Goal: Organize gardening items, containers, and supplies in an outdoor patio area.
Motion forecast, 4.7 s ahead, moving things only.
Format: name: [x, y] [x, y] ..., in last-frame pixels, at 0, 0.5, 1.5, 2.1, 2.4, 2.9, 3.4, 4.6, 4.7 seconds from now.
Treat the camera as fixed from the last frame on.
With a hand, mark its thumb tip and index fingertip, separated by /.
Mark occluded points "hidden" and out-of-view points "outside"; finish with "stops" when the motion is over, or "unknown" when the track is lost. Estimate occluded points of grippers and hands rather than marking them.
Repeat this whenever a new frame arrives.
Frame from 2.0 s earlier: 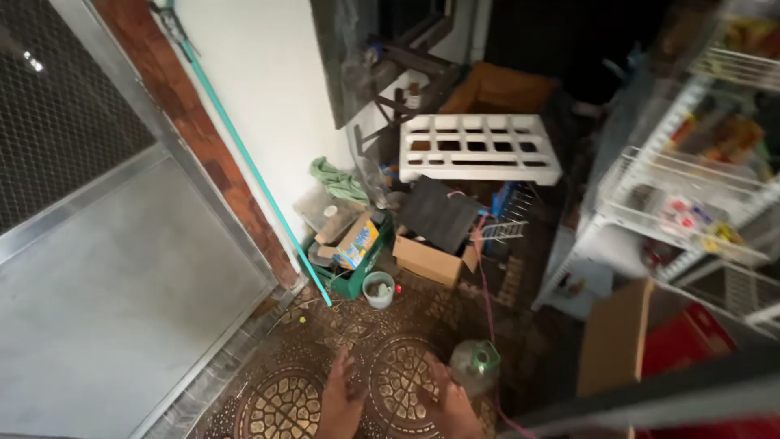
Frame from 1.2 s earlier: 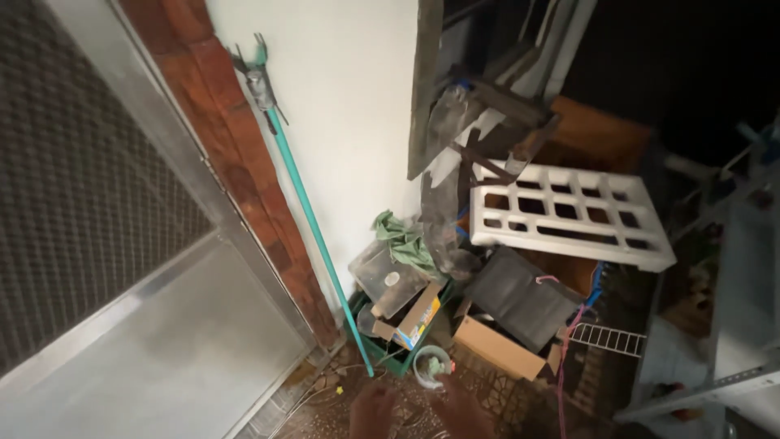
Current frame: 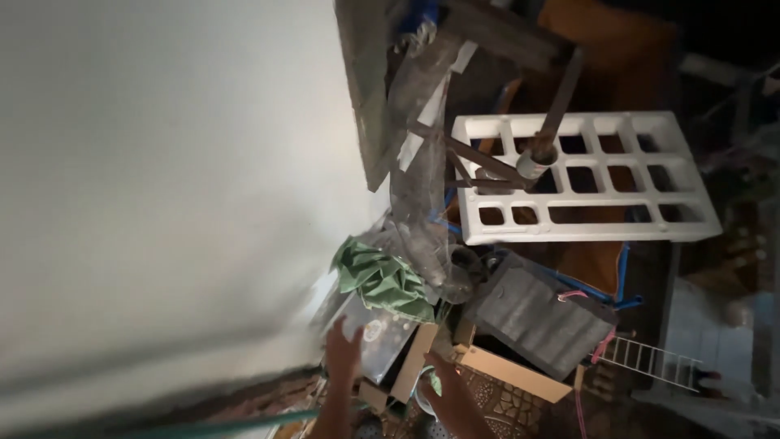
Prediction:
light green cloth: [384, 280] [386, 283] outside outside outside outside outside hidden hidden
left hand: [363, 326]/[344, 314] [354, 285]/[352, 275] [434, 420]/[452, 380] outside outside outside unknown
right hand: [420, 379]/[426, 353] [414, 381]/[427, 356] outside outside outside outside unknown

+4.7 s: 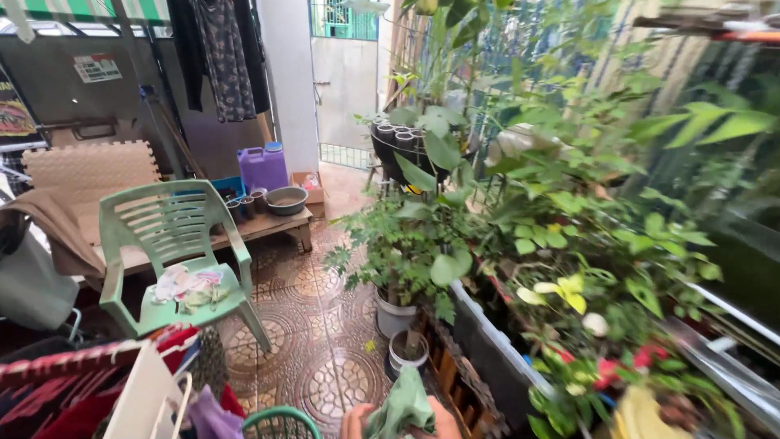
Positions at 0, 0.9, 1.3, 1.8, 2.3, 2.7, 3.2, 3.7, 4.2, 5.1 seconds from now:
light green cloth: [403, 407] [337, 237] [325, 219] [298, 170] [292, 156] [297, 131] [299, 113] [314, 114] [340, 109] [394, 135]
left hand: [380, 412]/[374, 396] [313, 248]/[310, 245] [300, 224]/[297, 223] [295, 182]/[278, 176] [292, 169]/[279, 161] [296, 142]/[291, 134] [301, 126]/[296, 116] [317, 126]/[311, 123] [341, 121]/[338, 120] [388, 127]/[393, 127]
right hand: [405, 422]/[405, 402] [346, 253]/[349, 241] [330, 230]/[332, 224] [302, 178]/[304, 175] [297, 166]/[298, 164] [301, 143]/[302, 130] [303, 121]/[303, 119] [315, 118]/[314, 118] [340, 112]/[346, 111] [393, 143]/[399, 146]

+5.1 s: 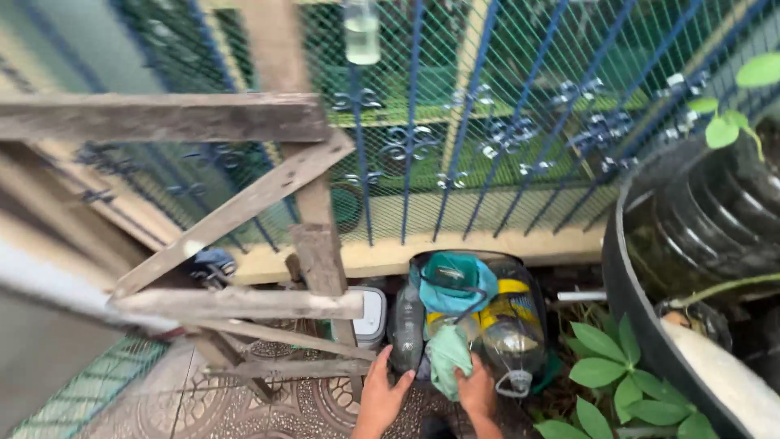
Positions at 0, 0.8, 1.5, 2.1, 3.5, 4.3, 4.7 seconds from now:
light green cloth: [450, 357] [477, 342] [463, 327] [451, 315] hidden hidden hidden
left hand: [412, 372]/[387, 344] [448, 343]/[441, 312] [421, 302]/[421, 303] [451, 341]/[453, 320] outside outside outside
right hand: [453, 365]/[467, 349] [483, 357]/[498, 352] [421, 312]/[433, 304] [468, 382]/[482, 385] outside outside outside

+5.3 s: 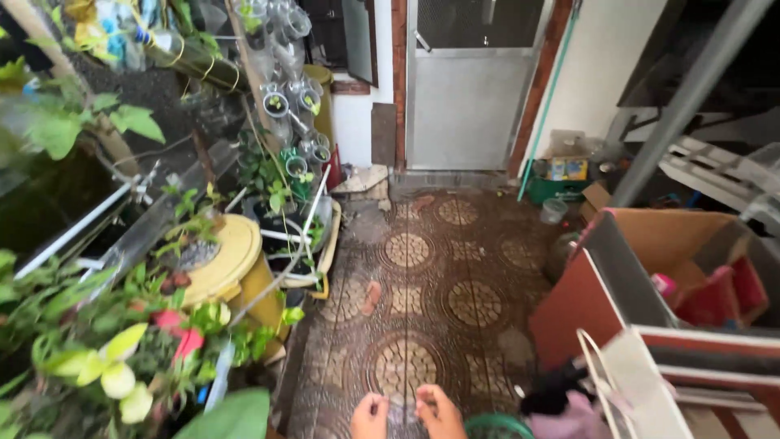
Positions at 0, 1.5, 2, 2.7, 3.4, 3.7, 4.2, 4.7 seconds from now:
pink sandal: [372, 298] [372, 298] [372, 298] [372, 298] [370, 277] [399, 227] [427, 182] [430, 197]
left hand: [387, 390]/[384, 395] [369, 191]/[354, 192] [371, 198]/[355, 197] [367, 260]/[353, 261] [369, 261]/[357, 260] [388, 220]/[377, 218] [414, 172]/[404, 170] [416, 179]/[406, 178]
right hand: [420, 398]/[419, 387] [383, 196]/[385, 192] [383, 202]/[382, 198] [373, 268]/[369, 266] [381, 278]/[377, 276] [407, 228]/[404, 226] [434, 181]/[432, 183] [441, 194]/[437, 196]

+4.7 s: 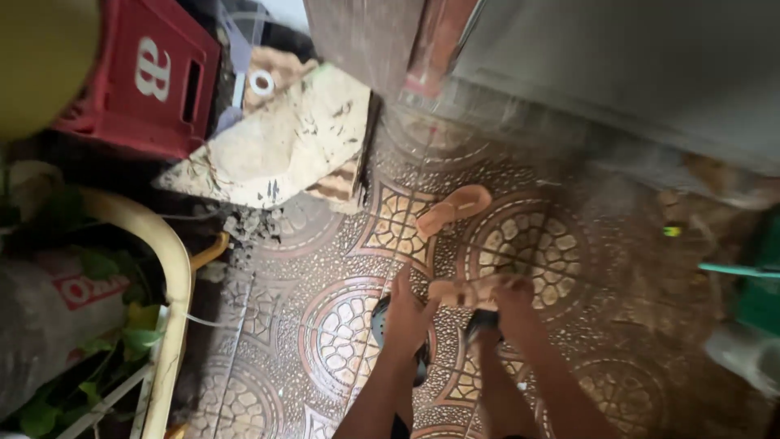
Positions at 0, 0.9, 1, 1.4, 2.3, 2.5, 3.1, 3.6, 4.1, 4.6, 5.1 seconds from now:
pink sandal: [472, 293] [460, 240] [459, 245] [427, 202] [413, 158] [413, 158] [413, 158] hidden hidden hidden hidden
pink sandal: [453, 210] [455, 212] [456, 216] [418, 172] [395, 144] [395, 144] [395, 144] hidden hidden hidden hidden
clear plastic cup: hidden [255, 154] [255, 154] [255, 154] [234, 181] [198, 183] outside hidden hidden hidden hidden
left hand: [437, 299]/[407, 261] [452, 251]/[421, 232] [450, 254]/[417, 234] [435, 247]/[403, 232] [270, 277]/[199, 285] [217, 315]/[150, 324] outside outside unknown
right hand: [507, 306]/[494, 297] [472, 224]/[463, 198] [473, 237]/[466, 203] [435, 169]/[429, 165] [247, 194]/[238, 168] [230, 200]/[215, 193] outside unknown

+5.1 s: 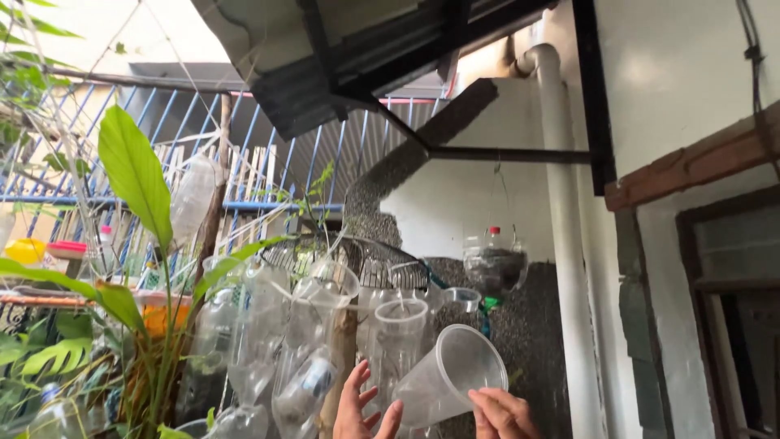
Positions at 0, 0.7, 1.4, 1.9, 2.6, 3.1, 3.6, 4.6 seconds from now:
clear plastic cup: [448, 378] [438, 282] [437, 296] [429, 299] [416, 324] [425, 309] hidden hidden
left hand: [401, 402]/[359, 361] [411, 373]/[374, 335] [409, 380]/[375, 345] [412, 371]/[379, 332] [406, 369]/[375, 332] [405, 374]/[371, 339] outside unknown
right hand: [477, 405]/[475, 395] [457, 304]/[458, 287] [454, 315]/[452, 295] [449, 317]/[444, 297] [425, 356]/[418, 332] [424, 365]/[438, 329] outside unknown

